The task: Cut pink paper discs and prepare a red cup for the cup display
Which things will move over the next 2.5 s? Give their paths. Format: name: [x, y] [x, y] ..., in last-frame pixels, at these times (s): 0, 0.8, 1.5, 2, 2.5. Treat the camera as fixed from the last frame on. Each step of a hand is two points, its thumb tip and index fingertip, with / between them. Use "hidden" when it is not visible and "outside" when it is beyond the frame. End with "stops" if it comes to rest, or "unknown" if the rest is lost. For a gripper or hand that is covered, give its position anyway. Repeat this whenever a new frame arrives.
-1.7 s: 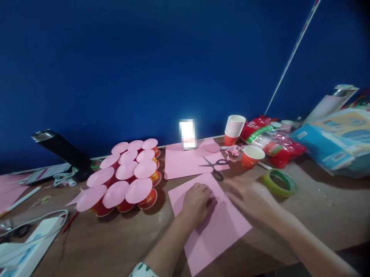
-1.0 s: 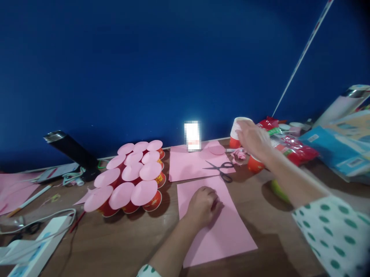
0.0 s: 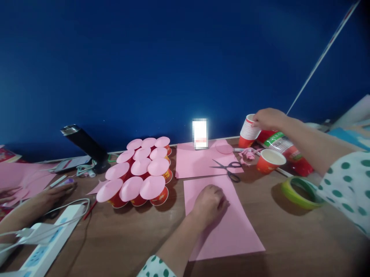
red paper cup with gold print: [253, 124] [211, 185] [201, 175] [204, 175] [208, 182]
left hand: [227, 202]/[224, 205] [220, 192]/[202, 170] [206, 176]/[193, 163] [210, 177]/[198, 166] [213, 184]/[201, 171]
right hand: [250, 120]/[255, 123] [215, 179]/[221, 192] [223, 205]/[215, 198] [223, 199]/[219, 196] [222, 198]/[220, 194]

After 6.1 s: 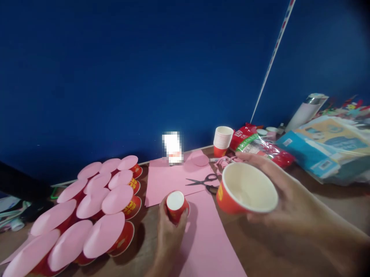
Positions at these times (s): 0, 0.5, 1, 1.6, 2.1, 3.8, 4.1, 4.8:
red paper cup with gold print: [176, 207] [176, 206] [176, 206] [177, 206] [177, 206] [176, 207] [177, 206] [180, 219]
red paper cup: [246, 190] [248, 175] stops
black scissors: [204, 182] [204, 182] [204, 182] [204, 182] [205, 184] [215, 183] stops
white marker pen: [234, 164] [234, 164] [234, 164] [234, 164] [234, 164] [240, 157] hidden hidden
left hand: [184, 208]/[171, 196] [184, 207]/[169, 195] [185, 207]/[171, 194] [184, 208]/[171, 194] [183, 209]/[171, 195] [184, 207]/[169, 195] [183, 207]/[170, 195] [187, 218]/[176, 202]
right hand: [238, 198]/[239, 152] [246, 178]/[245, 162] [252, 176]/[254, 157] [235, 204]/[228, 194] [213, 187]/[209, 184] [237, 162]/[238, 160] unknown

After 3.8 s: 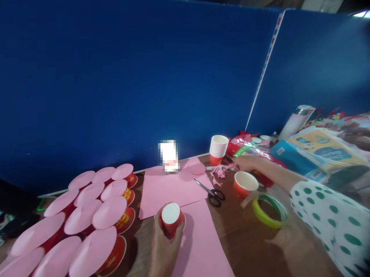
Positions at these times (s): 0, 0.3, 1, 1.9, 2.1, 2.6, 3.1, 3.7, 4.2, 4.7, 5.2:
red paper cup with gold print: [172, 219] [173, 219] [174, 235] [178, 231] [178, 231] [178, 231] [178, 231] [178, 231] [178, 231] [190, 181] [185, 191]
white marker pen: [236, 166] hidden hidden hidden hidden [203, 239] [210, 241] [209, 219] [222, 242] [220, 235] [216, 220]
left hand: [179, 220]/[165, 207] [179, 220]/[165, 206] [182, 234]/[171, 216] [199, 265]/[190, 261] [200, 270]/[195, 265] outside [179, 242]/[177, 269] [200, 206]/[198, 225] [225, 194]/[226, 192] [193, 171]/[191, 164] [190, 189]/[174, 177]

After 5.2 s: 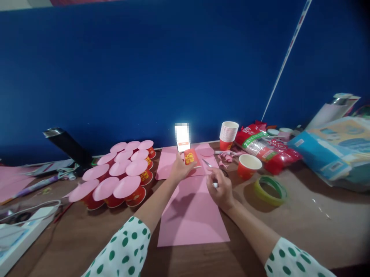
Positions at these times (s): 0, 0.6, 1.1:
red paper cup with gold print: [191, 158] [175, 170] [176, 174]
white marker pen: [214, 183] [205, 183] [204, 182]
left hand: [197, 162]/[184, 153] [177, 169]/[178, 168] [172, 168]/[178, 167]
right hand: [209, 177]/[206, 169] [198, 184]/[195, 179] [207, 182]/[197, 174]

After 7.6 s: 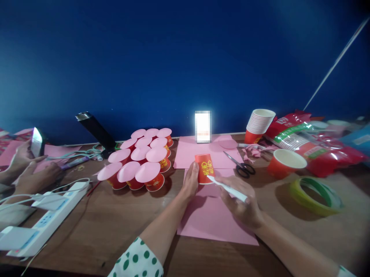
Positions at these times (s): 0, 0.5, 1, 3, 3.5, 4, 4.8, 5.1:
white marker pen: [228, 189] [229, 188] [231, 187] [233, 185] [239, 184] [233, 180] [228, 178] [234, 187]
right hand: [222, 186]/[215, 181] [223, 185]/[216, 180] [224, 184]/[219, 180] [225, 182]/[221, 184] [230, 182]/[224, 179] [226, 181]/[221, 171] [223, 180]/[218, 170] [229, 187]/[220, 177]

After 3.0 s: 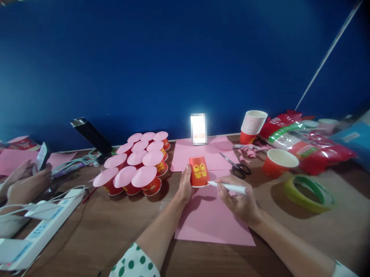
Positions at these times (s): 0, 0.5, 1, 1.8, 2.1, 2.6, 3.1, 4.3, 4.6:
white marker pen: [228, 186] [233, 186] [227, 182] [223, 180] [229, 188] [222, 189] [222, 187] stops
right hand: [220, 183]/[216, 186] [225, 184]/[219, 181] [221, 183]/[216, 173] [218, 182]/[214, 172] [224, 188]/[214, 179] [217, 189]/[208, 180] [218, 186]/[209, 180] stops

